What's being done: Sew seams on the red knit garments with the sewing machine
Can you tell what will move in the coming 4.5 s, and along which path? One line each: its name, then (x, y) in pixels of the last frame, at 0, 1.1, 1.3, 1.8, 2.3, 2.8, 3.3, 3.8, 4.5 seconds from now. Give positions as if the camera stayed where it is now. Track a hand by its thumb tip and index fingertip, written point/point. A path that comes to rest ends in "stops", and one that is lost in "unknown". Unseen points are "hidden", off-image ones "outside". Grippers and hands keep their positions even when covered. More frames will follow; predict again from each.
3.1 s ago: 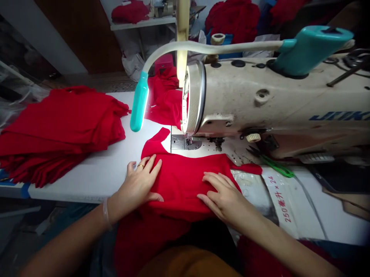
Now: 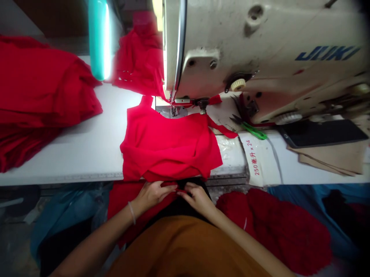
red knit garment body: (169, 145) (169, 145) (169, 145) (171, 150) (170, 150) (173, 148) (173, 130) (175, 128) (166, 126)
small red fabric panel: (159, 196) (166, 201) (105, 209) (124, 128) (123, 127) (124, 130) (121, 113) (121, 111) (117, 112)
left hand: (172, 193)/(176, 190) (142, 196)/(142, 199) (110, 165)/(115, 168) (169, 116)/(168, 118) (170, 130)/(172, 127) (160, 148)/(172, 149) (164, 120)/(171, 122) (166, 117)/(170, 120) (163, 113)/(169, 114)
right hand: (178, 191)/(184, 199) (184, 196)/(177, 198) (152, 227)/(133, 221) (178, 145)/(172, 146) (178, 148)/(173, 148) (185, 147)/(179, 131) unknown

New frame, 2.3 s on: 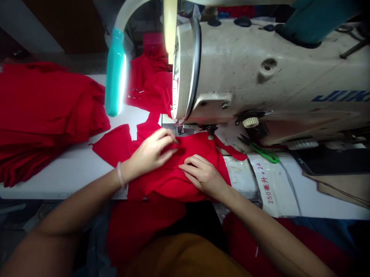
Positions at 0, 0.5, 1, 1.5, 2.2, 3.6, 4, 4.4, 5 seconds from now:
red knit garment body: (176, 171) (179, 168) (179, 149) (181, 147) (172, 145) (178, 153) (174, 152) (173, 169) (175, 167)
small red fabric panel: (130, 148) (131, 149) (128, 132) (129, 130) (125, 130) hidden hidden hidden hidden
left hand: (176, 152)/(179, 147) (166, 168)/(178, 169) (170, 139)/(178, 140) (173, 136)/(177, 138) (169, 132)/(175, 132) (165, 152)/(172, 153) (129, 185)/(125, 185) (140, 166)/(134, 168) (164, 200)/(169, 199)
right hand: (185, 170)/(179, 169) (191, 168)/(185, 151) unknown

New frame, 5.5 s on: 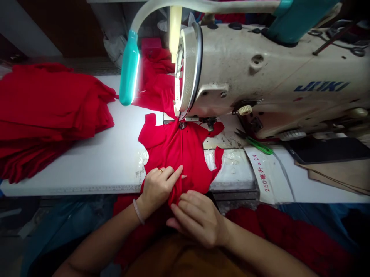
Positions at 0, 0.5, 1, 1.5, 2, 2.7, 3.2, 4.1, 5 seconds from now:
red knit garment body: (178, 158) (180, 157) (180, 157) (178, 156) (178, 148) (183, 149) (179, 152) (181, 152) (177, 148)
left hand: (177, 175)/(182, 166) (175, 179)/(182, 175) (176, 180)/(184, 177) (172, 178)/(183, 174) (170, 165)/(180, 157) (170, 140)/(177, 132) (182, 160)/(178, 157) (187, 167)/(188, 165) (180, 159)/(182, 153)
right hand: (173, 216)/(172, 208) (189, 189)/(186, 184) (192, 189)/(189, 185) (191, 155)/(181, 143) (189, 141)/(182, 132) (205, 210)/(207, 207) (194, 182)/(192, 170) (186, 193)/(182, 180) (191, 137)/(192, 125)

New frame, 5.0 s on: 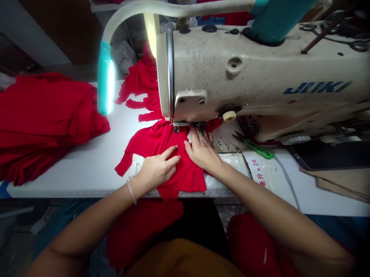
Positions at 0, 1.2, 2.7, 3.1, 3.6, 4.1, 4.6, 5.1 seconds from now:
red knit garment body: (171, 152) (176, 146) (182, 143) (181, 143) (155, 103) (153, 110) stops
red knit garment body: hidden hidden hidden hidden hidden (34, 103) (142, 155) (133, 167)
left hand: (173, 163)/(177, 158) (168, 142)/(162, 149) (174, 144)/(175, 136) (168, 144)/(169, 135) (148, 113)/(151, 105) (75, 116)/(80, 117) (131, 134)/(133, 130) (107, 135)/(110, 134)
right hand: (185, 141)/(187, 128) (193, 137)/(190, 136) (317, 146)/(311, 132) (247, 162)/(254, 142) unknown

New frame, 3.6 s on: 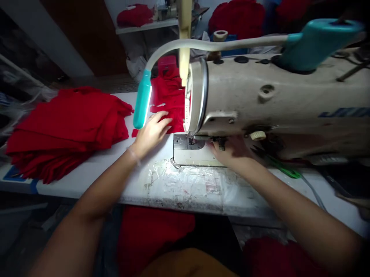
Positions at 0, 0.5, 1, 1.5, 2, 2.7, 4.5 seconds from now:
red knit garment body: hidden (74, 114) (156, 163) (147, 174) (154, 176) (191, 180) (192, 172)
left hand: (166, 124)/(169, 117) (108, 126)/(110, 127) (149, 143)/(150, 139) (129, 143)/(131, 142) (174, 148)/(169, 149) (155, 179)/(156, 149) (184, 211)/(190, 212)

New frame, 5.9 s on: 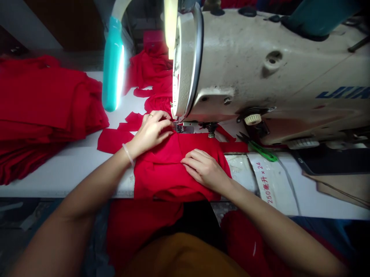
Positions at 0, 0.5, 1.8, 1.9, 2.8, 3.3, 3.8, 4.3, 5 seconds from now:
red knit garment body: (176, 165) (180, 165) (179, 150) (179, 151) (174, 151) (175, 158) (174, 158) (173, 152) (177, 153)
small red fabric panel: (127, 141) (130, 144) (126, 130) (126, 130) (124, 138) hidden hidden hidden hidden
left hand: (173, 132)/(172, 129) (170, 168)/(181, 164) (166, 132)/(176, 135) (166, 133)/(176, 135) (170, 137)/(174, 130) (172, 147)/(180, 139) (171, 148)/(177, 144) (150, 169)/(155, 164) (123, 184)/(120, 184)
right hand: (185, 164)/(181, 164) (192, 167)/(185, 167) unknown

